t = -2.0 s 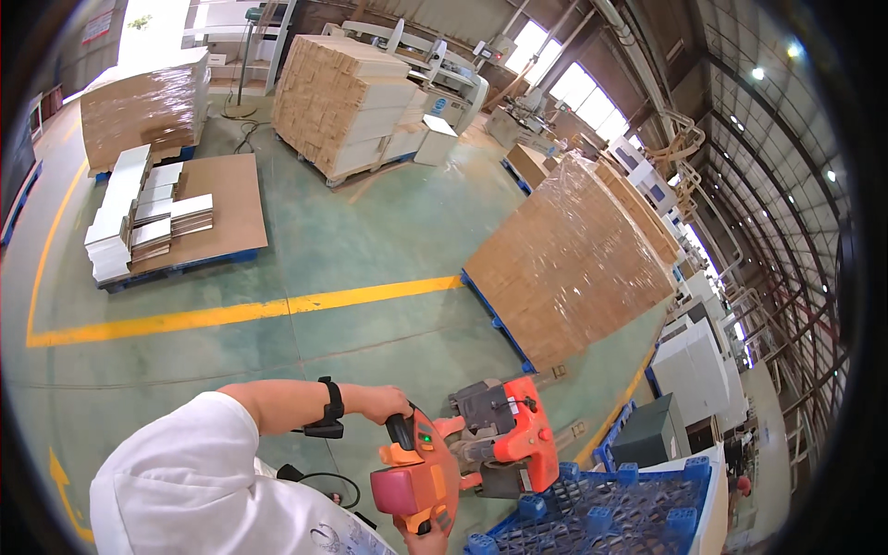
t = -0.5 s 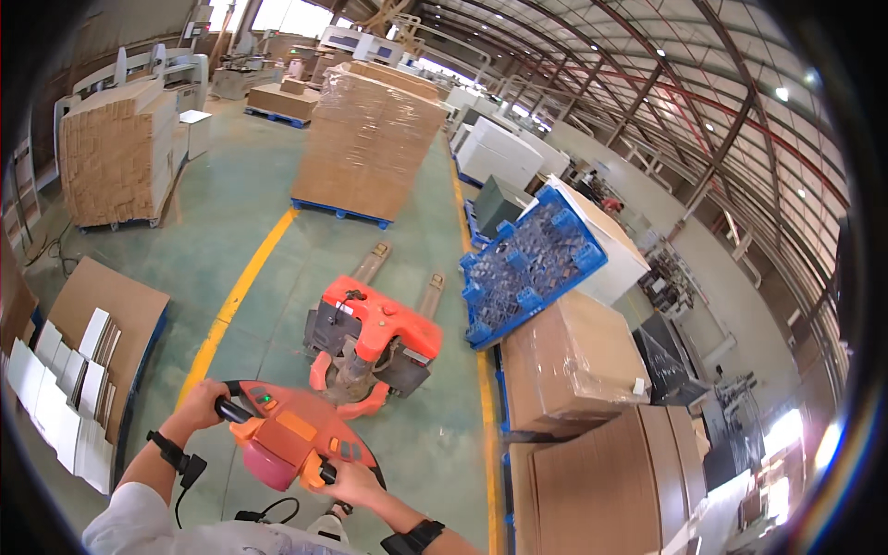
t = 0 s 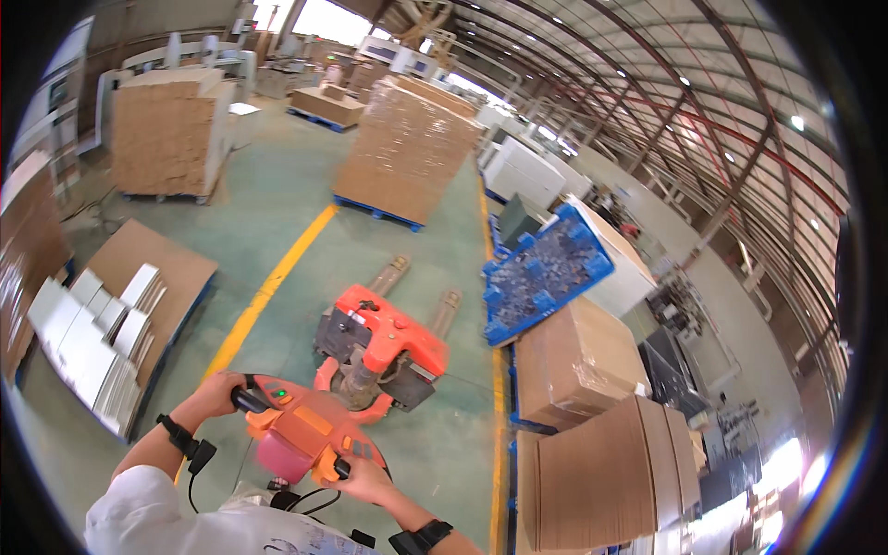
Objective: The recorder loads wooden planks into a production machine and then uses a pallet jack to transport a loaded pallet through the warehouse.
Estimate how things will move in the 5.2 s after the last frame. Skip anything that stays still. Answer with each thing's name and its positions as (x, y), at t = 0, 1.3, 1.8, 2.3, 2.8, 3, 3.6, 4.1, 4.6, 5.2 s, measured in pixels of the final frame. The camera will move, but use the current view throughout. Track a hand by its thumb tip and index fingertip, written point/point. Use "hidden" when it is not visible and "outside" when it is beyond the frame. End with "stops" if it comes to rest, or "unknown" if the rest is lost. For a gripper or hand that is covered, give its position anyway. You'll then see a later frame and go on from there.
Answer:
orange electric pallet jack: (372, 354) hidden hidden hidden hidden hidden hidden outside outside (514, 410)

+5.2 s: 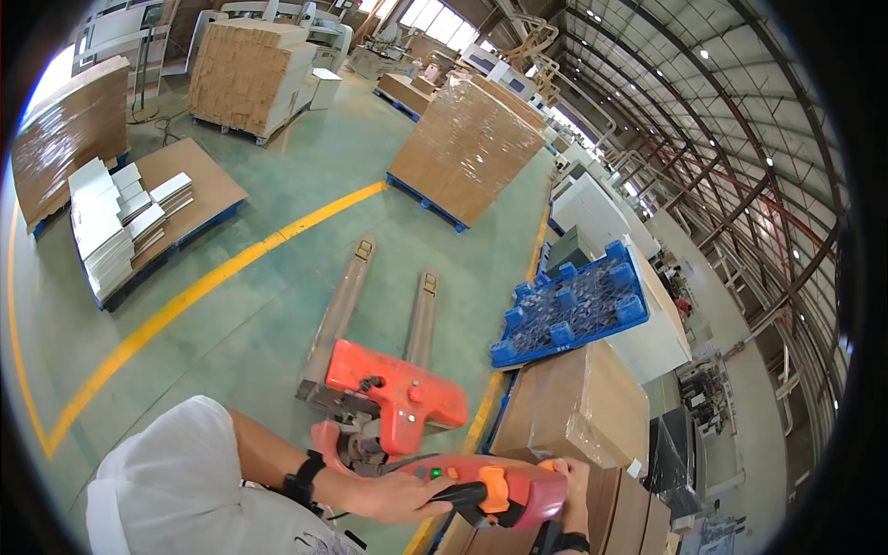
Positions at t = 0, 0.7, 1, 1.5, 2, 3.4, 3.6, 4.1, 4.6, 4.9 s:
orange electric pallet jack: (388, 409) (449, 246) (433, 192) (445, 164) (449, 136) (460, 124) (461, 123) (462, 123) (459, 118) (447, 107)
left hand: (445, 509)/(451, 485) (410, 238)/(406, 239) (403, 164)/(402, 171) (442, 152)/(439, 155) (437, 123)/(435, 125) (449, 104)/(448, 107) (448, 103)/(447, 106) (449, 101)/(447, 104) (445, 98)/(443, 102) (425, 98)/(423, 101)
right hand: (554, 463)/(552, 473) (509, 255)/(500, 286) (490, 203)/(481, 230) (498, 175)/(499, 192) (483, 142)/(483, 156) (485, 118)/(481, 128) (484, 117)/(480, 127) (480, 116)/(475, 125) (467, 111)/(467, 118) (446, 115)/(450, 118)

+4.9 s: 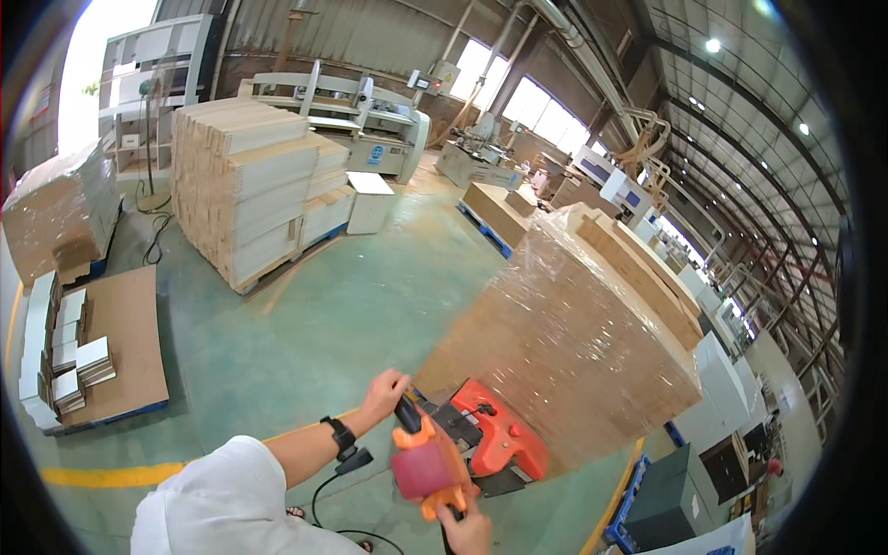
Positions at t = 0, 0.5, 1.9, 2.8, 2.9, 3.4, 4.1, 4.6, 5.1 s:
orange electric pallet jack: (475, 437) (431, 431) (405, 437) (410, 333) (420, 328) (475, 324) (536, 358) (587, 374) (616, 381)
pallet of plastic-wrapped wooden boards: (569, 340) (569, 340) (569, 340) (487, 246) (492, 244) (526, 264) (570, 285) (602, 299) (623, 312)
left hand: (409, 379)/(405, 386) (351, 412)/(344, 416) (312, 441)/(305, 438) (363, 313)/(359, 315) (373, 308)/(369, 311) (442, 312)/(435, 313) (524, 361)/(516, 362) (593, 380)/(583, 383) (626, 391)/(617, 392)
right hand: (439, 510)/(466, 496) (361, 523)/(388, 519) (331, 538)/(343, 532) (345, 381)/(336, 399) (355, 375)/(345, 391) (432, 361)/(418, 379) (540, 418)/(528, 436) (618, 434)/(611, 440) (652, 432)/(645, 445)

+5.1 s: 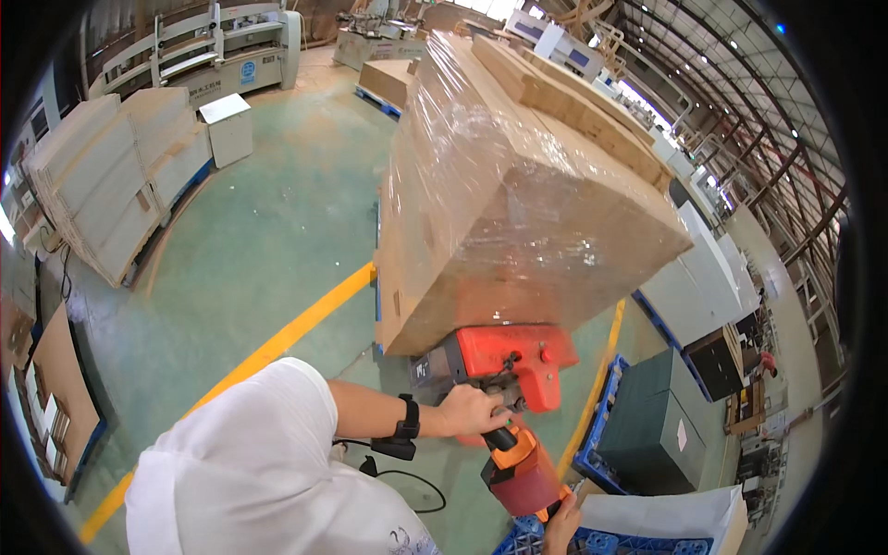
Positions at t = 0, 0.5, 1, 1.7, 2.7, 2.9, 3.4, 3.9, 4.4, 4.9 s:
orange electric pallet jack: (497, 372) (592, 362) (590, 330) (622, 297) (620, 255) (619, 249) (621, 230) (607, 215) (608, 203) (593, 185)
pallet of plastic-wrapped wooden boards: (516, 201) (588, 212) (577, 195) (607, 195) (588, 151) (583, 149) (589, 146) (577, 135) (592, 137) (575, 125)
left hand: (507, 415)/(489, 412) (618, 406)/(601, 405) (645, 378)/(631, 367) (660, 328)/(646, 317) (647, 225)/(632, 221) (645, 216)/(630, 213) (638, 194)/(626, 193) (637, 184)/(625, 185) (634, 172)/(623, 173) (624, 156)/(614, 159)
right hand: (570, 494)/(556, 505) (661, 443)/(645, 448) (667, 402)/(669, 391) (680, 328)/(671, 335) (663, 245)/(655, 255) (660, 234)/(653, 246) (659, 210)/(652, 223) (654, 195)/(647, 204) (646, 176)/(641, 185) (631, 158)/(628, 166)

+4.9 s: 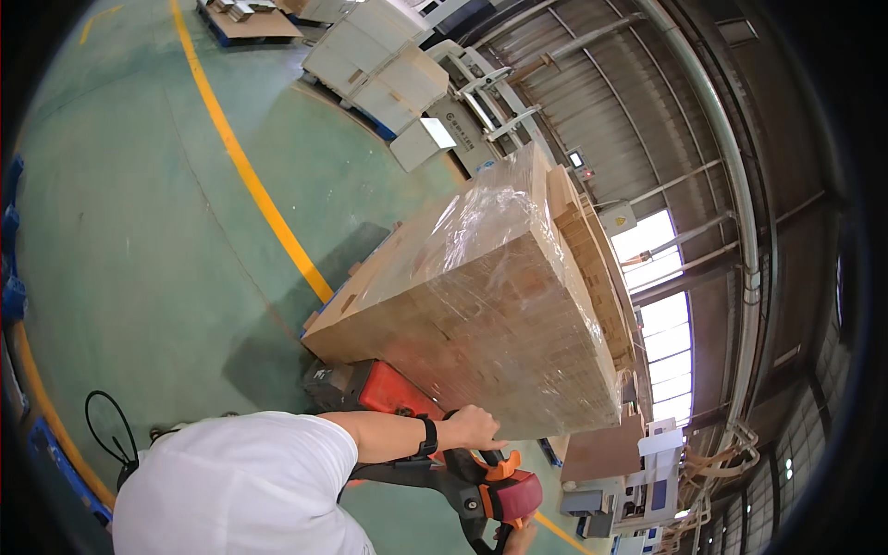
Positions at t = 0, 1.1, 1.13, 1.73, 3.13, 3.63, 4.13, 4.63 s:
orange electric pallet jack: (388, 409) (473, 398) (478, 397) (531, 411) (477, 320) (480, 308) (464, 259) (442, 232)
pallet of plastic-wrapped wooden boards: (493, 305) (544, 322) (550, 325) (585, 348) (531, 269) (534, 265) (516, 219) (489, 241)
left hand: (505, 448)/(483, 434) (545, 429)/(528, 421) (546, 430)/(529, 421) (551, 424)/(542, 417) (530, 334)/(518, 328) (527, 318)/(516, 312) (512, 286)/(507, 274) (435, 199)/(431, 201)
right hand: (531, 515)/(508, 524) (564, 444)/(561, 445) (566, 441)/(562, 443) (574, 413)/(565, 417) (545, 320)/(542, 325) (547, 309)/(544, 315) (539, 282)/(535, 284) (480, 252)/(475, 259)

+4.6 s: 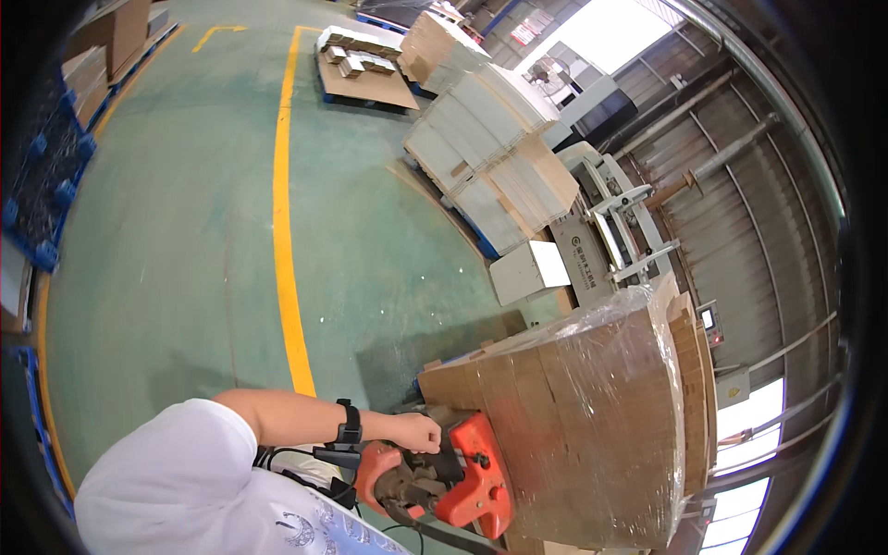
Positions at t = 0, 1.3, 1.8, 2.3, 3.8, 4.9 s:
orange electric pallet jack: (458, 479) hidden hidden hidden hidden (509, 381)
small white box cabinet: (529, 276) (529, 276) (529, 276) (517, 273) (510, 285) (510, 285)
left hand: (436, 457)/(433, 451) (509, 201)/(506, 203) (494, 219)/(491, 220) (517, 245)/(510, 246) (497, 239)/(494, 238) (505, 279)/(500, 279)
right hand: (498, 534)/(489, 535) (536, 291)/(526, 298) (549, 290)/(541, 295) (533, 281)/(527, 284) (503, 277)/(494, 282) (431, 190)/(423, 193)

